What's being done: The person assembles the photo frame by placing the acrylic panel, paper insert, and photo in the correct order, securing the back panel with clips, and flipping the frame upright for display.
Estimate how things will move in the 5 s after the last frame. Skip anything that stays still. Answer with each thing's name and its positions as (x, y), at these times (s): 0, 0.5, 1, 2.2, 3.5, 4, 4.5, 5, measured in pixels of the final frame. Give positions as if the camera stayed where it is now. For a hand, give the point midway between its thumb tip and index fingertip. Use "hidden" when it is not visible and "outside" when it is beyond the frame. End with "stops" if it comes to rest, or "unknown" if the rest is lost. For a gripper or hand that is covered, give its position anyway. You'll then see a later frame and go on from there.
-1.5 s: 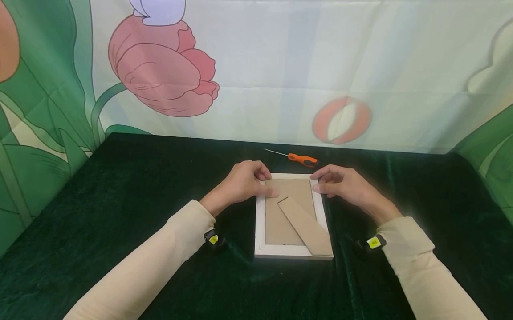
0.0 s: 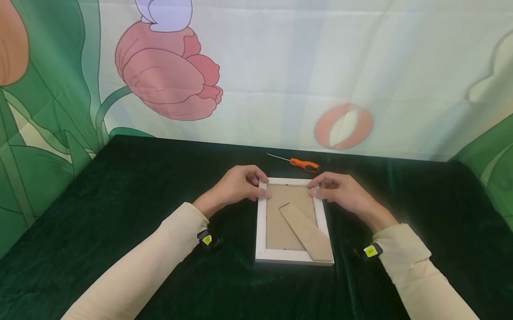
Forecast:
orange-handled screwdriver: (294, 162) (294, 162) (294, 162) (294, 162) (296, 161) (302, 154) (315, 161) (329, 187)
right hand: (306, 187) (306, 187) (306, 186) (310, 153) (293, 164) (299, 158) (310, 166) (325, 188)

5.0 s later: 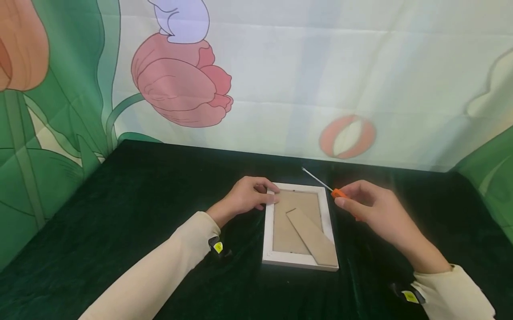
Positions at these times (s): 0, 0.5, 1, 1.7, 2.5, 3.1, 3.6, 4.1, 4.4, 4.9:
orange-handled screwdriver: (337, 194) (353, 208) (358, 214) (359, 220) stops
right hand: (332, 195) (347, 204) (353, 211) (353, 214) stops

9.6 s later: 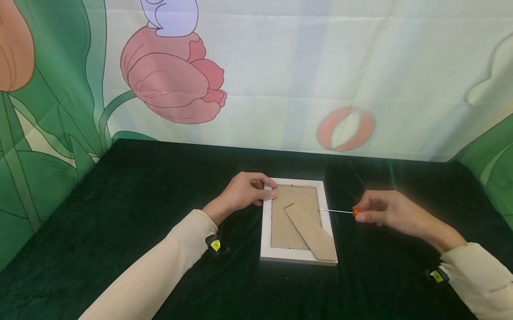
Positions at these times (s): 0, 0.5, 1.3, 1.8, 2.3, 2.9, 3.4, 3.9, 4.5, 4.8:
orange-handled screwdriver: (356, 212) (357, 212) (357, 212) (356, 211) (357, 209) (357, 207) (357, 205) (356, 204) (355, 200) (354, 199)

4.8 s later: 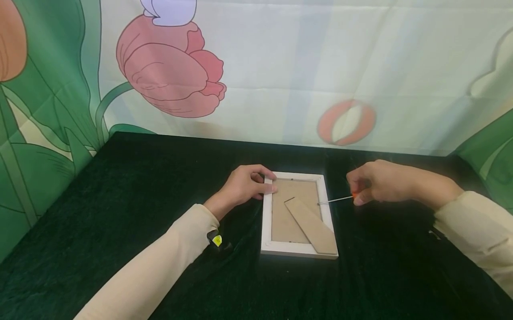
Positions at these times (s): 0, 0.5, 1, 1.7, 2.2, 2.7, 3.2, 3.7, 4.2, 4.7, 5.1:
orange-handled screwdriver: (355, 196) (353, 194) (352, 194) (354, 195) (338, 187) (326, 180) (327, 182) stops
right hand: (345, 198) (343, 198) (341, 197) (343, 197) (329, 189) (319, 181) stops

